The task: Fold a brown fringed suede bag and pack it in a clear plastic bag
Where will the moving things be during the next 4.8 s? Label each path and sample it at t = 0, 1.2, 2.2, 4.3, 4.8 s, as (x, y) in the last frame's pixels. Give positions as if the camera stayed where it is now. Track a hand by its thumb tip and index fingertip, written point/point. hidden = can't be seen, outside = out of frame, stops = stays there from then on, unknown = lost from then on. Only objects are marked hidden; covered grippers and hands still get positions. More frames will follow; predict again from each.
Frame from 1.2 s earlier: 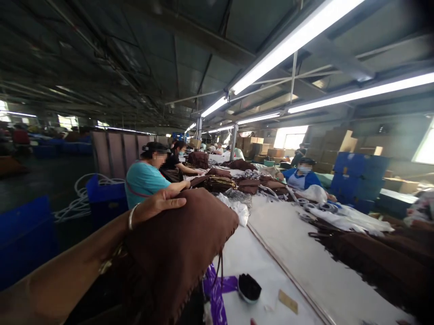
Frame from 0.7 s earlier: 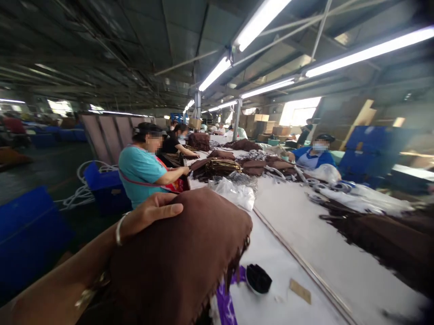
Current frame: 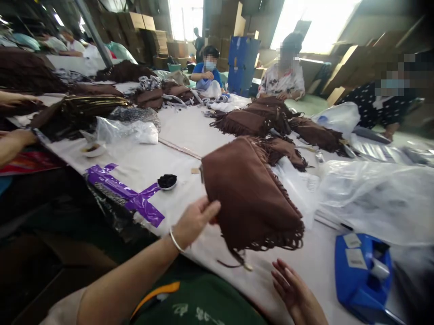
brown fringed suede bag: (251, 199) (279, 202) (257, 222) (250, 232) (263, 240)
left hand: (215, 209)/(220, 202) (234, 189)/(230, 181) (200, 197)/(213, 191) (215, 232)/(218, 229) (212, 216)/(222, 223)
right hand: (287, 270)/(280, 262) (292, 201)/(282, 190) (268, 252)/(255, 235) (207, 256)/(210, 229) (233, 239)/(224, 219)

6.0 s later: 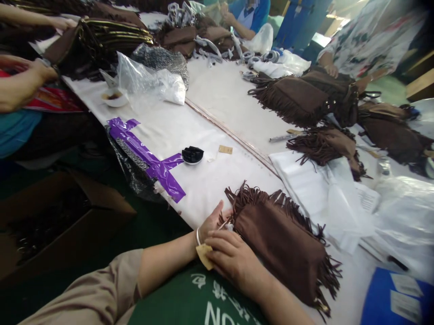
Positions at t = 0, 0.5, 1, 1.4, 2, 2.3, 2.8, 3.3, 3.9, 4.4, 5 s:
brown fringed suede bag: (279, 239) (278, 246) (282, 246) (282, 246) (282, 246) (282, 246) (285, 244) (280, 239) (272, 241) (276, 243) (270, 242)
right hand: (212, 260)/(207, 252) (240, 288)/(234, 281) (242, 292)/(235, 286) (241, 291)/(234, 285) (258, 246)/(259, 245) (246, 253)/(258, 229) (262, 250)/(249, 227) (268, 257)/(254, 231) (261, 259)/(247, 235) (257, 258)/(245, 234) (253, 260)/(237, 235)

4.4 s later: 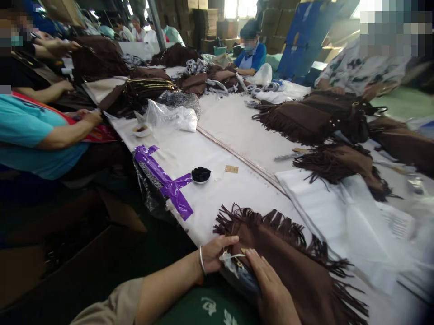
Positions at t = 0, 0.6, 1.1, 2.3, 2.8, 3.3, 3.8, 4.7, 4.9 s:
brown fringed suede bag: (288, 271) (282, 270) (288, 273) (279, 272) (266, 266) (271, 276) (273, 270) (277, 283) (271, 278)
left hand: (237, 240)/(245, 245) (237, 211)/(248, 212) unknown
right hand: (265, 285)/(249, 255) (261, 287)/(242, 256) outside/(269, 290) outside/(367, 298) (297, 290)/(308, 267) (369, 296)/(337, 288) (315, 228)/(295, 232) (386, 272)/(344, 245) (291, 235)/(283, 217)

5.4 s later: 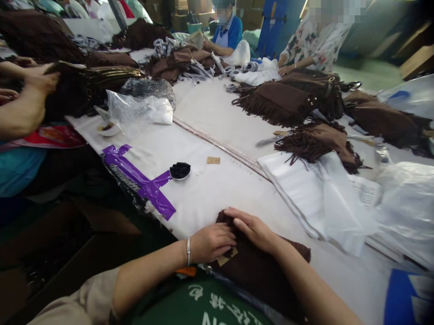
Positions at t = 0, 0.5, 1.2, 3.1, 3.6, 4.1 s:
brown fringed suede bag: (261, 266) (263, 277) (278, 281) (342, 286) stops
left hand: (232, 251)/(240, 250) (241, 234)/(249, 223) (240, 235)/(248, 233) (230, 165)/(232, 165) (342, 240)/(337, 237) (341, 227)/(340, 226)
right hand: (237, 223)/(227, 214) (231, 273)/(223, 252) (315, 268)/(306, 247) (380, 262)/(365, 252) (394, 280)/(373, 264) (376, 267)/(362, 253)

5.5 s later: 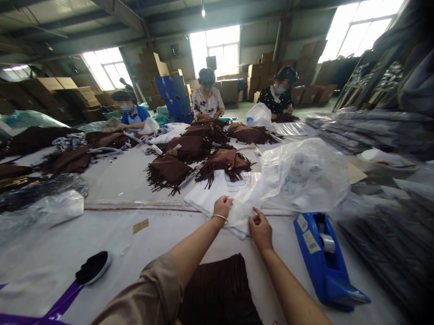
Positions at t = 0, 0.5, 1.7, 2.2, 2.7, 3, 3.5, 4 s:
clear plastic bag: (243, 203) (213, 192) (229, 190) (219, 191) (214, 208) (177, 235) (179, 257) (193, 239)
left hand: (232, 199)/(233, 201) (165, 181)/(170, 184) (220, 171)/(215, 169) (213, 162)/(210, 161) (218, 187)/(219, 184) (196, 187)/(195, 184) (186, 201)/(180, 197) (122, 266)/(138, 247)
right hand: (252, 218)/(254, 209) (249, 217)/(252, 199) (228, 191)/(227, 184) (233, 194)/(226, 183) (230, 194)/(227, 190) (231, 194)/(227, 192) (187, 210)/(192, 189) (220, 266)/(219, 240)

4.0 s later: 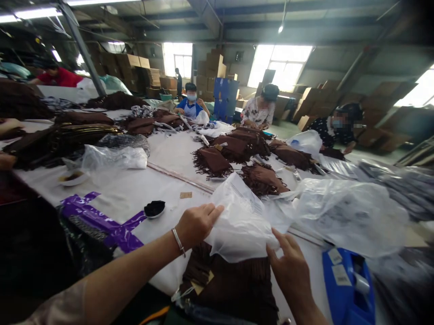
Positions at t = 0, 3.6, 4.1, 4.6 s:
brown fringed suede bag: (231, 287) (228, 297) (239, 252) (243, 242)
clear plastic bag: (241, 221) (228, 288) (245, 255) (239, 260)
left hand: (214, 212)/(221, 205) (172, 306)/(180, 291) (205, 200)/(213, 199) (182, 269)/(193, 250)

